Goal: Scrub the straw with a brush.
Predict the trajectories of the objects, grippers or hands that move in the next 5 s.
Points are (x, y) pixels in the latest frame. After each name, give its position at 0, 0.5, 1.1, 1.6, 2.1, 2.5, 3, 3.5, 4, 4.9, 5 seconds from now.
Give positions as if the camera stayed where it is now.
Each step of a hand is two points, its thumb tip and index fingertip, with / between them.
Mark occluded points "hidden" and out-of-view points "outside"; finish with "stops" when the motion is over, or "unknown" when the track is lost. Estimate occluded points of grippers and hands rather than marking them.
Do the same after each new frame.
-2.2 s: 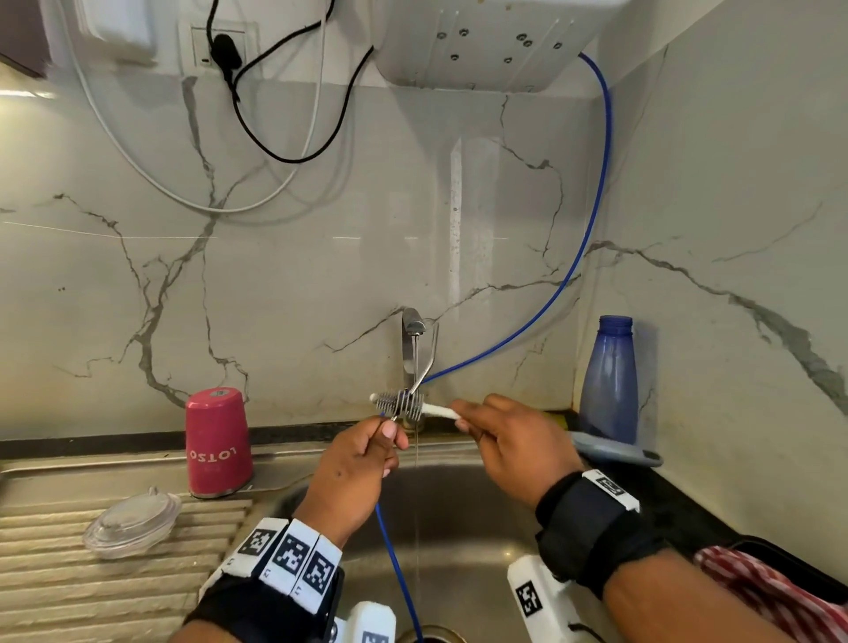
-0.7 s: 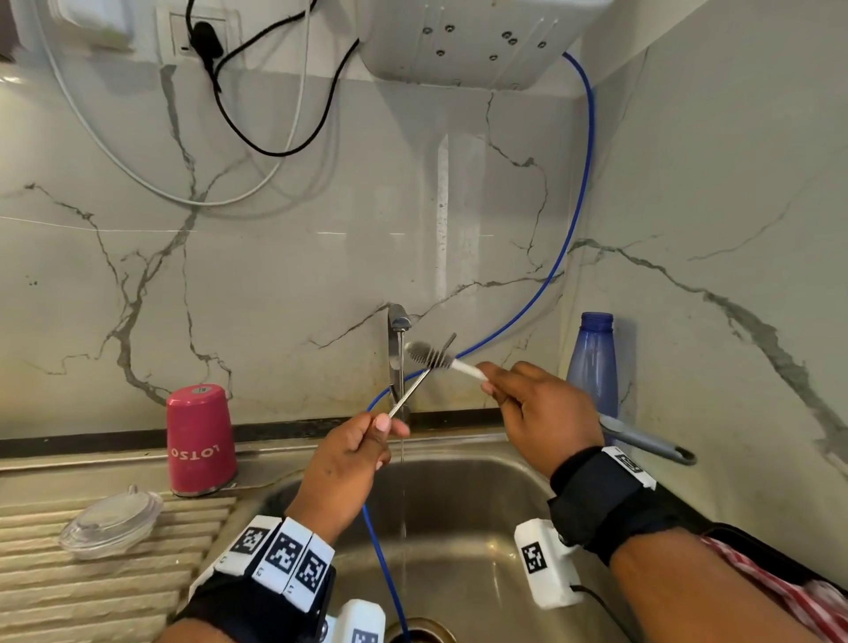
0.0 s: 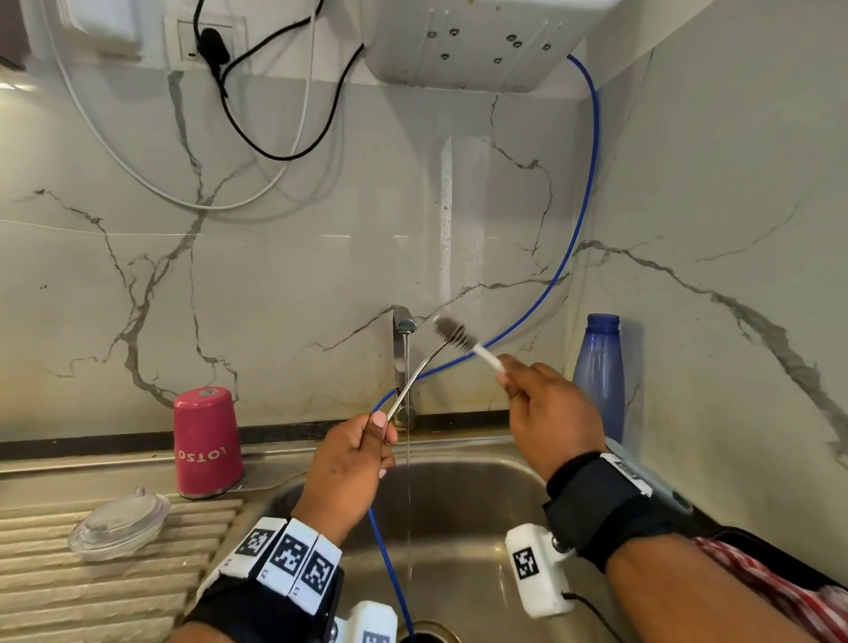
bent metal straw: (409, 384) (416, 396) (408, 390) (409, 383) (408, 383) (402, 381) (406, 382) (404, 389) (404, 387) (409, 425) (412, 429)
white and grey bottle brush: (543, 400) (540, 407) (526, 411) (532, 409) (524, 417) (507, 423) (507, 427) (513, 426) (529, 415) (482, 452) (482, 446)
left hand: (377, 410)/(394, 444) (384, 409)/(403, 450) (384, 409)/(405, 447) (378, 406)/(400, 449) (389, 408)/(406, 418) (372, 410)/(395, 438) (374, 408)/(399, 436) (374, 408)/(399, 436) (387, 417)/(400, 431) (425, 460)/(423, 457) (430, 459)/(424, 449)
right hand: (506, 381)/(495, 357) (496, 385)/(487, 367) (484, 395)/(469, 374) (496, 381)/(488, 368) (480, 395)/(468, 379) (466, 409)/(452, 391) (463, 413)/(450, 402) (465, 404)/(454, 397) (490, 386)/(479, 387) (411, 444)/(416, 442) (420, 434)/(417, 433)

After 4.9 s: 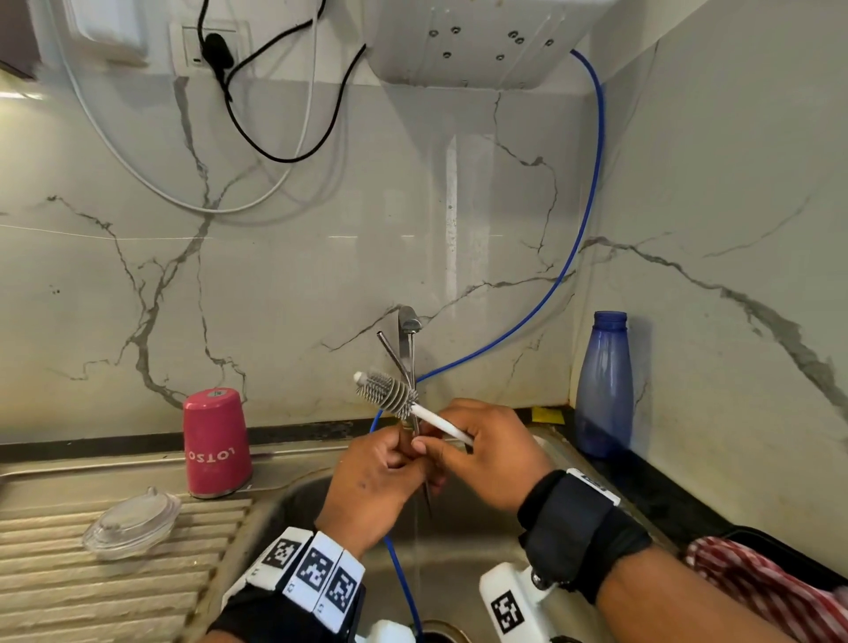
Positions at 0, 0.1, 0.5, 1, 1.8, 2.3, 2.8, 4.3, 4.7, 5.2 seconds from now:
bent metal straw: (415, 424) (418, 429) (447, 417) (444, 445) (416, 377) (411, 377) (419, 380) (419, 382) (421, 385) (404, 378)
white and grey bottle brush: (488, 451) (488, 445) (510, 421) (510, 427) (514, 407) (511, 413) (554, 407) (527, 415) (536, 409) (502, 424)
left hand: (431, 460)/(429, 456) (436, 458)/(430, 448) (381, 392)/(427, 442) (443, 469)/(458, 473) (390, 430)/(417, 427) (404, 427)/(430, 433) (389, 399)/(419, 411) (399, 414)/(427, 425) (397, 409)/(415, 424) (371, 404)/(388, 433)
right hand: (416, 443)/(421, 442) (426, 433)/(423, 433) (466, 443)/(462, 422) (462, 452)/(457, 438) (472, 405)/(472, 408) (468, 405)/(469, 409) (502, 369)/(508, 377) (477, 401)/(483, 409) (483, 386)/(490, 400) (458, 410)/(466, 419)

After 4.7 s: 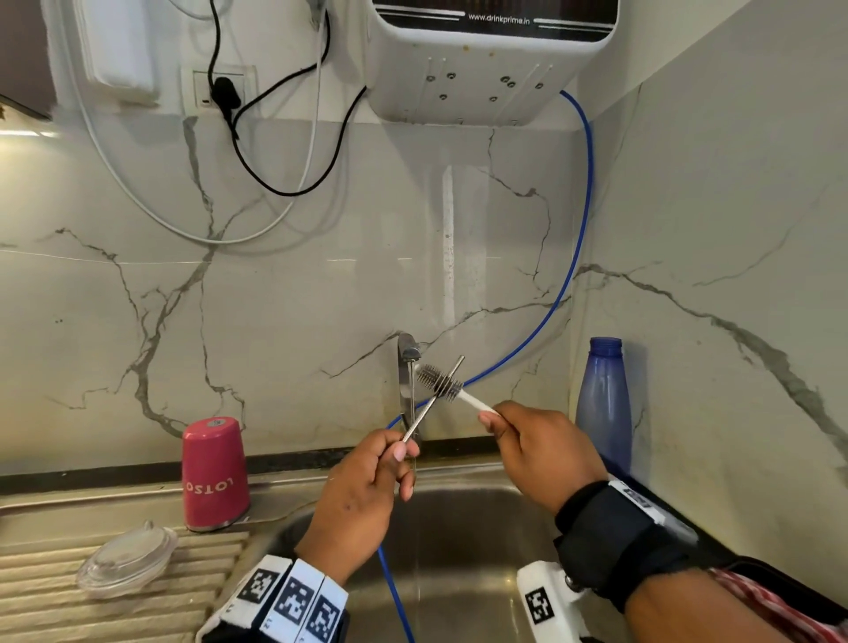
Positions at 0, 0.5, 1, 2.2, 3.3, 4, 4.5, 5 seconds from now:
bent metal straw: (421, 415) (404, 408) (408, 413) (411, 423) (377, 456) (408, 447) (420, 432) (427, 435)
white and grey bottle brush: (535, 437) (502, 453) (510, 452) (539, 444) (531, 468) (523, 463) (512, 463) (558, 432)
left hand: (397, 440)/(415, 454) (372, 434)/(389, 464) (372, 438)/(387, 472) (387, 448)/(402, 455) (360, 463)/(363, 461) (383, 473)/(398, 498) (390, 454)/(403, 492) (401, 448)/(418, 484)
right hand: (482, 415)/(489, 428) (458, 440)/(466, 449) (470, 432)/(476, 443) (488, 415)/(493, 427) (463, 440)/(468, 449) (464, 445)/(472, 448) (459, 451)/(468, 451) (504, 397)/(510, 406)

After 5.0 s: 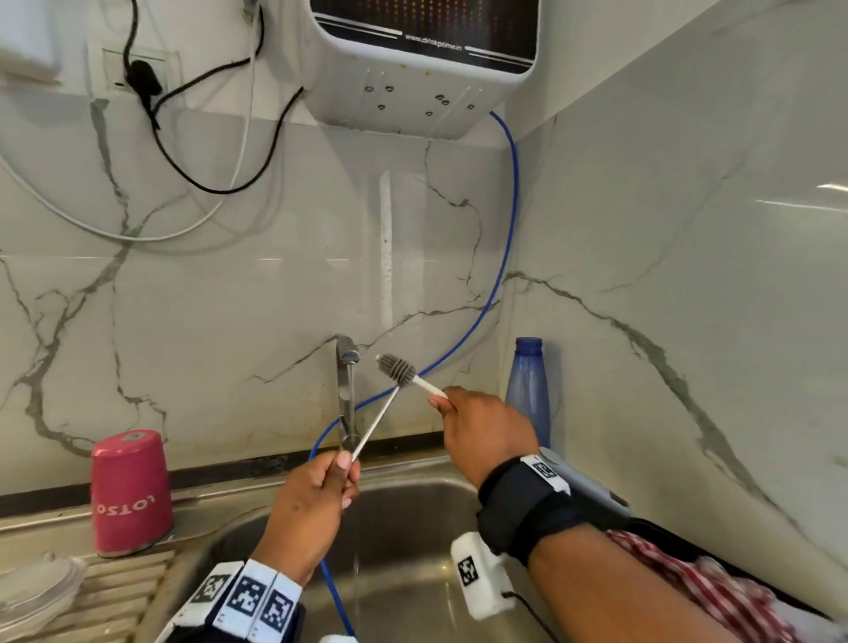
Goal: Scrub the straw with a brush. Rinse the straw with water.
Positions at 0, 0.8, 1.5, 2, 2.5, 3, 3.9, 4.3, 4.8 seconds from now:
bent metal straw: (367, 435) (375, 442) (366, 451) (356, 461) (358, 461) (357, 469) (360, 479) (357, 480) (352, 480)
white and grey bottle brush: (488, 424) (603, 489) (609, 511) stops
left hand: (342, 449)/(359, 482) (351, 462)/(368, 493) (341, 471)/(361, 501) (330, 496)/(343, 512) (340, 526)/(350, 523) (357, 444)/(370, 430) (359, 443)/(351, 424) (356, 439)/(348, 418) (350, 430)/(346, 415)
right hand: (440, 395)/(445, 403) (577, 493)/(590, 489) (590, 495)/(613, 470) (397, 412)/(408, 431) (354, 457)/(340, 453) (356, 479)/(344, 492) (363, 546)/(366, 558) stops

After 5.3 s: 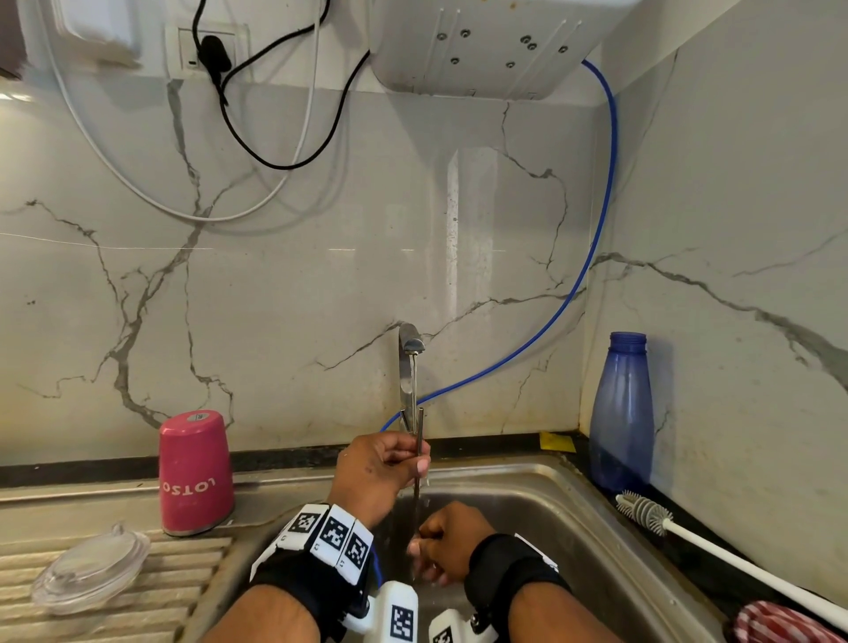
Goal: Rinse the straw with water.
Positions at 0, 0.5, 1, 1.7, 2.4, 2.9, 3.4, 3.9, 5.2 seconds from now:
bent metal straw: (417, 484) (411, 465) (435, 457) (440, 452) (410, 473) (415, 470) (415, 478) (435, 462) (440, 443)
left hand: (425, 464)/(428, 449) (412, 487)/(420, 476) (412, 496)/(419, 486) (414, 483)/(418, 490) (416, 504)/(421, 501) (418, 503)/(424, 498) (417, 505)/(423, 510) (405, 495)/(405, 494) (376, 534)/(374, 521)
right hand: (415, 548)/(417, 563) (418, 481)/(411, 484) (455, 425)/(448, 437) (462, 430)/(447, 431) (405, 464)/(397, 459) (407, 439)/(407, 437) (407, 446)/(404, 443) (471, 431)/(479, 415) (451, 419)/(455, 439)

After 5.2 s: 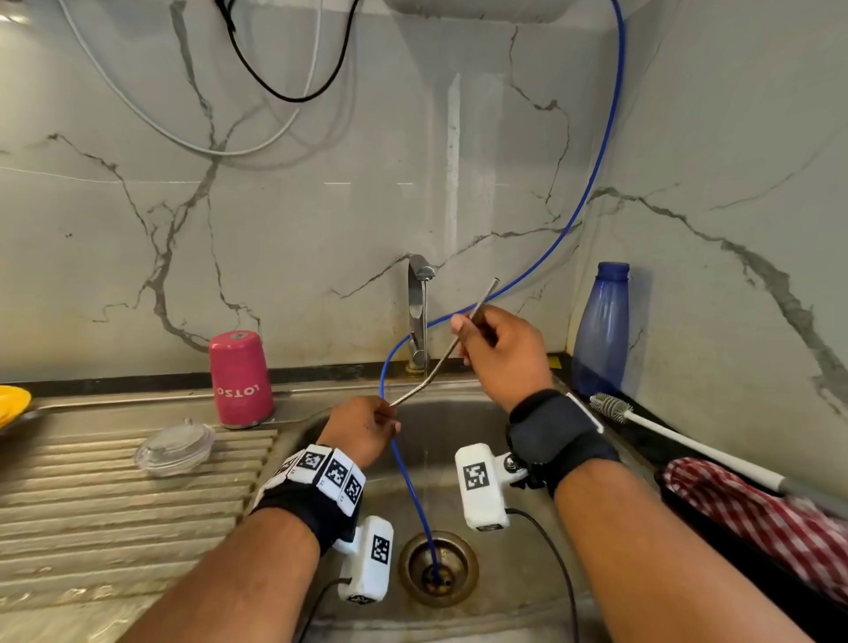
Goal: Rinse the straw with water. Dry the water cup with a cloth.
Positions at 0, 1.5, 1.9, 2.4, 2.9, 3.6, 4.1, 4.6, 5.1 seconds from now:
bent metal straw: (448, 353) (422, 411) (421, 420) (401, 415) (415, 383) (304, 433) (203, 479) (203, 479) hidden
left hand: (395, 424)/(393, 416) (420, 431)/(423, 439) (415, 440)/(418, 448) (381, 436)/(393, 445) (388, 404)/(393, 408) (111, 498)/(101, 497) (208, 409)/(200, 408) (438, 389)/(447, 378) (424, 408)/(433, 402)
right hand: (458, 331)/(461, 348) (435, 369)/(430, 388) (460, 340)/(441, 327) (445, 338)/(404, 329) (478, 340)/(458, 335) (423, 418)/(405, 422) (423, 416)/(408, 419) (563, 349)/(548, 358) (713, 478)/(718, 464)

